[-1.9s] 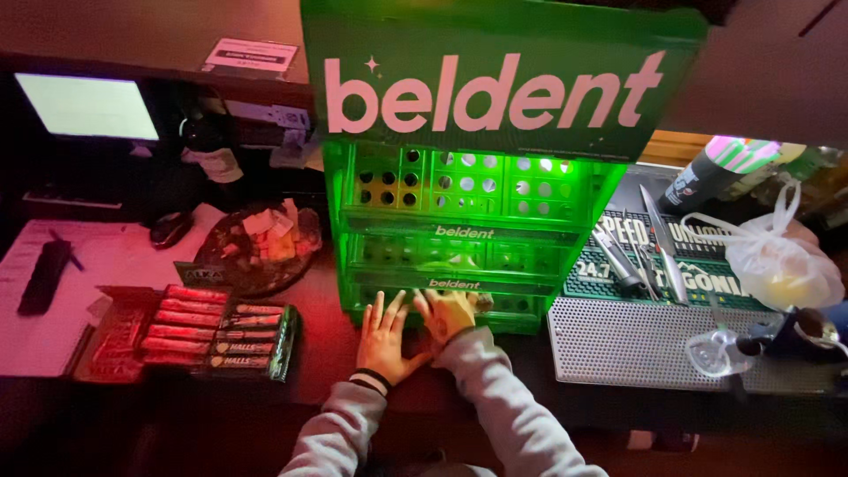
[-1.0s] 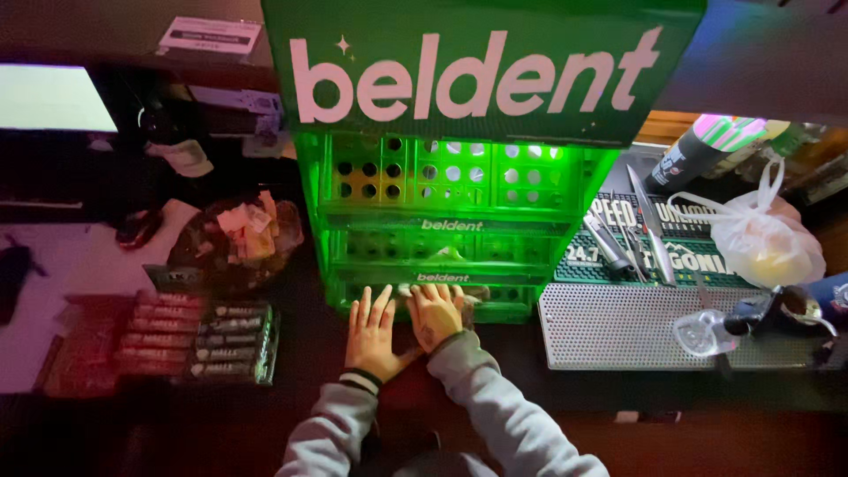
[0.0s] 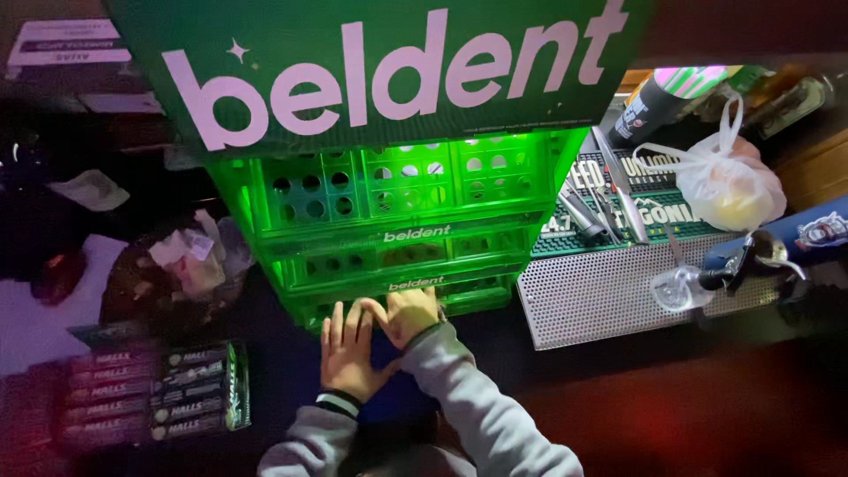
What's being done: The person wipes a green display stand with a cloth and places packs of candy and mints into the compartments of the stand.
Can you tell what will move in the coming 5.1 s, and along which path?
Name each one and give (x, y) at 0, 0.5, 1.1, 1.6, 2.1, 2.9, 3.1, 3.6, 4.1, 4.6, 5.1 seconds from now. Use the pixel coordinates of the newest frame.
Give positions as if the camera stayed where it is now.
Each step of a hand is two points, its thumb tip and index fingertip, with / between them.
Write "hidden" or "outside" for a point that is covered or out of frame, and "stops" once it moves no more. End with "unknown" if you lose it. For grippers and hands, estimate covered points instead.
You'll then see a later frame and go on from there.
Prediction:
beige cloth: (404, 286) (416, 334) (428, 316) (478, 325) (526, 344) (490, 362) (485, 355) (496, 305) (492, 285) (442, 313) (443, 317)
left hand: (403, 361)/(371, 306) (406, 355)/(373, 303) (398, 354)/(373, 304) (398, 344)/(369, 303) (450, 324)/(436, 286) (456, 335)/(439, 276) (458, 338)/(441, 276) (433, 339)/(429, 292) (433, 331)/(424, 293) (430, 328)/(431, 273) (419, 331)/(435, 272)
right hand: (364, 301)/(393, 311) (412, 299)/(419, 295) (422, 320)/(424, 300) (512, 345)/(509, 346) (523, 348)/(516, 327) (474, 295)/(480, 289) (447, 295)/(454, 299) (431, 302)/(441, 291) (428, 255)/(441, 254) (444, 283)/(458, 284) (438, 309)/(463, 295)

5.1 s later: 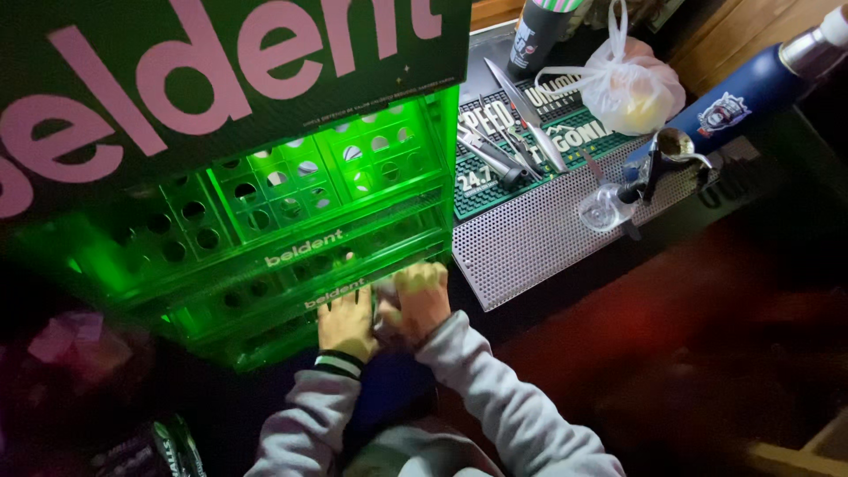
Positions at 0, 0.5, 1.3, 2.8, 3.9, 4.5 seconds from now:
beige cloth: (390, 311) (401, 318) (396, 327) (306, 347) (424, 301) (422, 322)
left hand: (369, 334)/(366, 270) (380, 334)/(361, 278) (373, 332)/(360, 280) (199, 343)/(174, 321) (218, 342)/(181, 321) (224, 348)/(175, 324)
right hand: (382, 305)/(404, 282) (406, 287)/(417, 259) (394, 288)/(421, 287) (247, 391)/(232, 368) (416, 310)/(409, 288) (426, 305)/(426, 280)

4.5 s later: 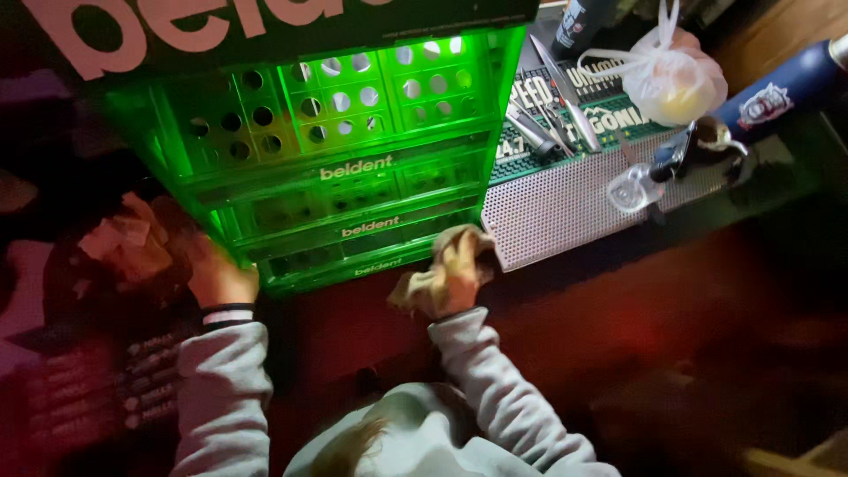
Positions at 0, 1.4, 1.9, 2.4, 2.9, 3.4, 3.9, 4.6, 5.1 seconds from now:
beige cloth: (437, 276) (336, 237) (386, 230) (443, 289) (332, 344) (583, 263) (584, 189) (567, 207) (567, 207)
left hand: (250, 272)/(209, 241) (255, 271)/(213, 261) (260, 269)/(227, 256) (266, 275)/(232, 255) (277, 279)/(229, 254) (344, 307)/(283, 310) (447, 276)/(418, 252) (504, 338)/(452, 291) outside/(75, 462)
right hand: (443, 260)/(446, 235) (293, 266)/(250, 258) (371, 246)/(345, 247) (418, 295)/(420, 278) (341, 378)/(336, 372) (596, 292)/(586, 274) (571, 231)/(576, 202) (488, 261)/(437, 261) (286, 409)/(259, 365)

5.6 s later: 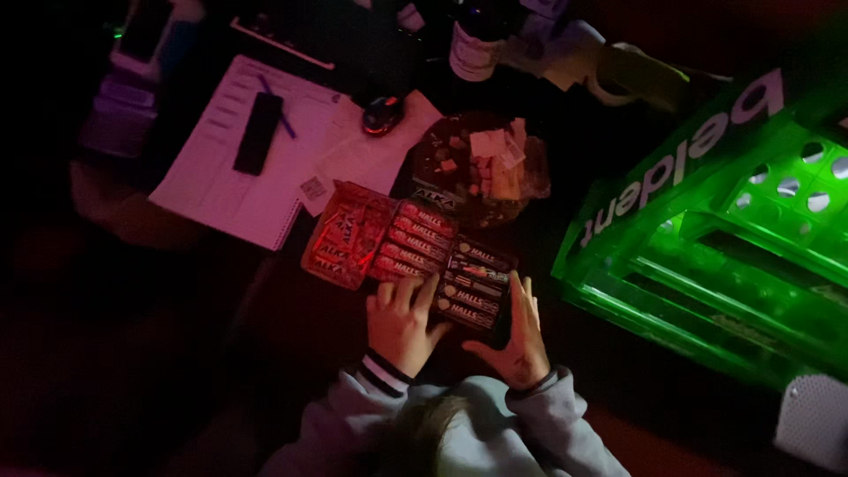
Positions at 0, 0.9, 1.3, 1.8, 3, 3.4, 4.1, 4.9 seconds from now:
box of black Halls packs: (474, 286) (578, 353) (604, 363) (599, 361) (623, 366) (629, 368) (618, 365) (632, 366)
dark Mentho Plus pack: (477, 272) (477, 272) (477, 272) (477, 272) (613, 353) (651, 377) (673, 410) (597, 384)
left hand: (441, 331)/(439, 278) (542, 384)/(548, 342) (566, 404)/(592, 332) (558, 398)/(581, 325) (579, 374)/(599, 333) (598, 379)/(602, 347) (575, 370)/(581, 356) (572, 360)/(576, 352)
right hand: (461, 342)/(517, 268) (560, 396)/(608, 360) (586, 415)/(639, 362) outside/(607, 471) (614, 373)/(620, 353) (656, 395)/(662, 376) (681, 395)/(652, 363) (586, 390)/(598, 387)

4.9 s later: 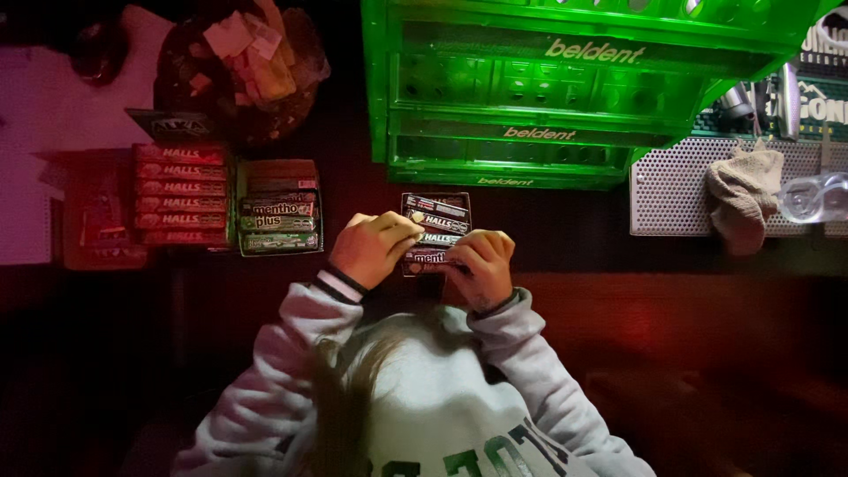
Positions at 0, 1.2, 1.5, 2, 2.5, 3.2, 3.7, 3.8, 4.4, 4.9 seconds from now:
black Halls pack: (436, 240) (445, 243) (437, 242) (445, 242) (458, 243) (474, 225) (416, 241) (419, 242) (436, 222) (436, 222)
left hand: (415, 244)/(417, 235) (446, 254)/(451, 248) (419, 263)/(413, 221) (425, 260)/(420, 237) (441, 277)/(428, 264) (438, 276)/(429, 233) (418, 273)/(406, 208) (422, 275)/(418, 221) (417, 232)/(410, 226) (417, 219)/(411, 213)
right hand: (436, 267)/(446, 259) (446, 268)/(453, 232) (453, 252)/(452, 231) (472, 249)/(465, 230) (462, 252)/(454, 239) (476, 225)/(484, 194) (416, 242)/(416, 243) (424, 236)/(422, 236) (455, 228)/(457, 220) (459, 214)/(463, 211)

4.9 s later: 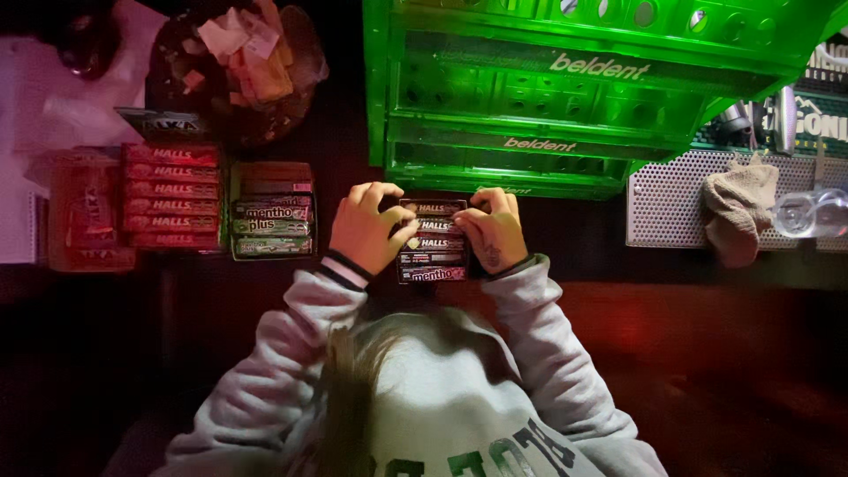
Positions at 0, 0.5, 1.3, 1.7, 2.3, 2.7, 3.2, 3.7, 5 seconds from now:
box of black Halls packs: (432, 241) (432, 241) (434, 241) (434, 237) (431, 237) (430, 236) (429, 235) (437, 229) (433, 140)
dark Mentho Plus pack: (432, 274) (432, 274) (434, 247) stops
black Halls pack: (433, 227) (438, 206) (438, 206) (438, 206) (438, 206) (438, 206) (438, 206) (438, 206) hidden
left hand: (414, 224)/(408, 218) (418, 296)/(410, 219) (409, 260)/(409, 191) (414, 255)/(390, 204) (423, 302)/(397, 203) (410, 261)/(395, 207) (404, 254)/(391, 218) (411, 248)/(401, 212) (398, 151)/(393, 139)
right hand: (456, 220)/(460, 217) (451, 291)/(456, 221) (452, 259)/(469, 208) (448, 267)/(468, 218) (447, 303)/(472, 220) (445, 267)/(469, 217) (444, 283)/(467, 223) (460, 272)/(463, 245) (456, 170)/(467, 154)

